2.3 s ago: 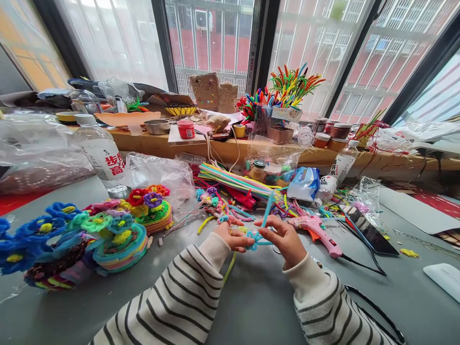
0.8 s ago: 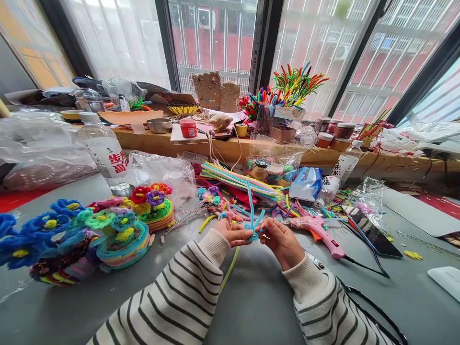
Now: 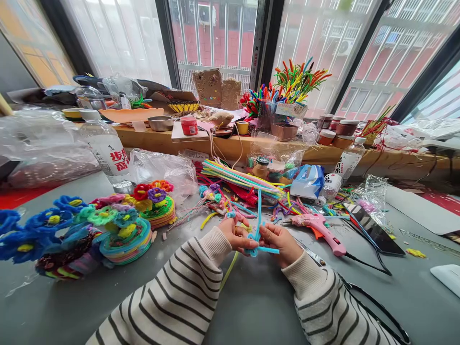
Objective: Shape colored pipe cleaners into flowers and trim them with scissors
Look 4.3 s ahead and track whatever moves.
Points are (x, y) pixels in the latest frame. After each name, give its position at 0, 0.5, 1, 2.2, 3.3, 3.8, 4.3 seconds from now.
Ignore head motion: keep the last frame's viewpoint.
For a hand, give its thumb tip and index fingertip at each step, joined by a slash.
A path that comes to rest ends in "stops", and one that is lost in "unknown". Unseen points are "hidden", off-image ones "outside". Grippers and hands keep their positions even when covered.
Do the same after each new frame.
light blue and pink pipe cleaner flower with yellow-green stem: (253, 241) (251, 226) (253, 227) (251, 226) (253, 231) (253, 227) (251, 226)
left hand: (259, 245)/(246, 226) (254, 231)/(240, 218) (253, 225)/(239, 218) (251, 226)/(237, 216) (255, 231)/(238, 219) (252, 229)/(234, 218) (254, 228)/(233, 218)
right hand: (260, 226)/(260, 234) (265, 223)/(262, 223) (260, 224)/(260, 222) (260, 230)/(253, 229) (260, 228)/(258, 234) (263, 226)/(261, 221) (260, 230)/(254, 228)

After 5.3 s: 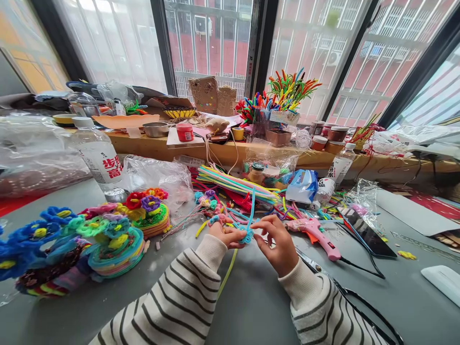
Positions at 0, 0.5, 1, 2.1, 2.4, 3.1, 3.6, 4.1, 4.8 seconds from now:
light blue and pink pipe cleaner flower with yellow-green stem: (247, 234) (245, 236) (248, 235) (249, 234) (249, 234) (248, 235) (250, 243) (248, 237) (247, 241)
right hand: (257, 235)/(251, 229) (254, 236)/(250, 236) (251, 236)/(254, 242) (253, 233)/(251, 239) (254, 231)/(252, 237) (253, 234)/(254, 243) (257, 233)/(254, 228) (258, 231)/(256, 229) (261, 232)/(262, 229)

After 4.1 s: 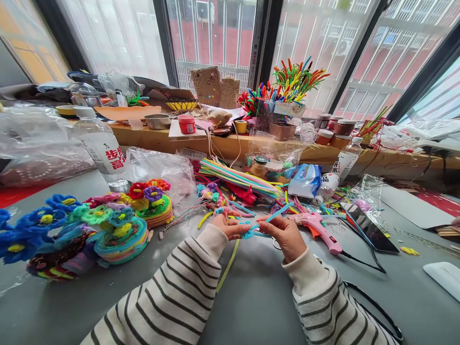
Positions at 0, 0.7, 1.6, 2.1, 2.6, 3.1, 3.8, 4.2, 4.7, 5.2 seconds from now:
left hand: (252, 226)/(238, 216) (253, 231)/(240, 218) (246, 217)/(230, 214) (247, 224)/(238, 214) stops
right hand: (259, 223)/(258, 221) (262, 224)/(264, 221) (258, 223)/(257, 217) (264, 216)/(265, 215) (260, 221)/(251, 215) (261, 225)/(252, 213) (257, 228)/(249, 227) (256, 228)/(247, 228) (255, 223)/(256, 225) (258, 224)/(255, 224)

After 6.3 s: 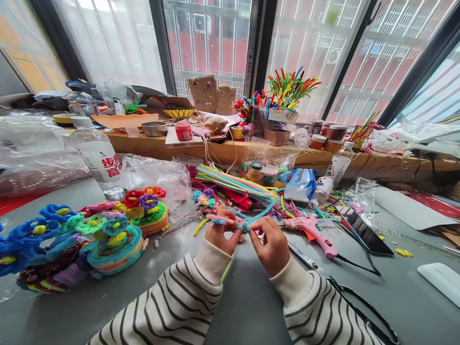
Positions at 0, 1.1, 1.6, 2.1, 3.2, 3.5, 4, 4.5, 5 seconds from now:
light blue and pink pipe cleaner flower with yellow-green stem: (243, 226) (243, 233) (242, 233) (243, 236) (245, 230) (247, 232) (243, 227) (243, 233) (244, 234)
left hand: (247, 227)/(236, 221) (248, 231)/(232, 220) (246, 230)/(232, 220) (243, 235)/(248, 236) (247, 231)/(232, 222) (249, 234)/(234, 222) (247, 230)/(231, 220) (250, 237)/(235, 224) (248, 234)/(234, 219)
right hand: (252, 230)/(250, 232) (256, 232)/(247, 232) (252, 232)/(248, 232) (249, 231)/(252, 235) (252, 226)/(253, 233) (253, 228)/(251, 233) (257, 218)/(250, 225) (250, 226)/(250, 233) (248, 229)/(252, 235)

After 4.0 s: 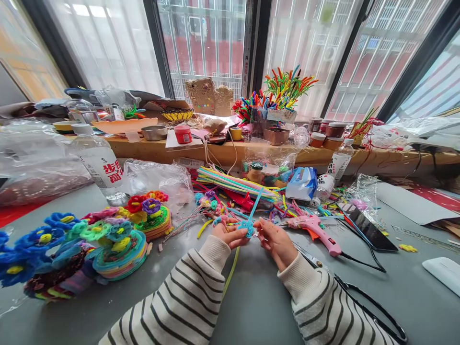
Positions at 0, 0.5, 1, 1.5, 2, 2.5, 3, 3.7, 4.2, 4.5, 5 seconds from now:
right hand: (260, 220)/(254, 226) (253, 227)/(253, 235) (252, 230)/(256, 237) (255, 224)/(257, 232) (260, 230)/(253, 227) (258, 233)/(249, 230) (259, 232)/(251, 231) (254, 233)/(251, 234) unknown

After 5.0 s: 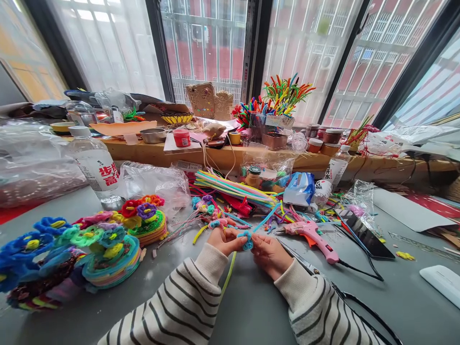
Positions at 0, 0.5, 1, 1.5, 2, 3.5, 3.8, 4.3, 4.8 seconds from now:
left hand: (250, 239)/(235, 226) (247, 247)/(236, 228) (247, 239)/(239, 223) (251, 240)/(238, 226) (249, 238)/(237, 227) (252, 240)/(234, 231) (244, 232)/(227, 226) (247, 236)/(238, 232) (247, 235)/(228, 228)
right hand: (252, 235)/(252, 244) (264, 223)/(256, 241) (247, 244)/(252, 254) (251, 236)/(254, 247) (257, 241)/(249, 237) (252, 237)/(251, 245) (254, 233)/(253, 232) (256, 242)/(247, 242) (249, 243)/(246, 243)

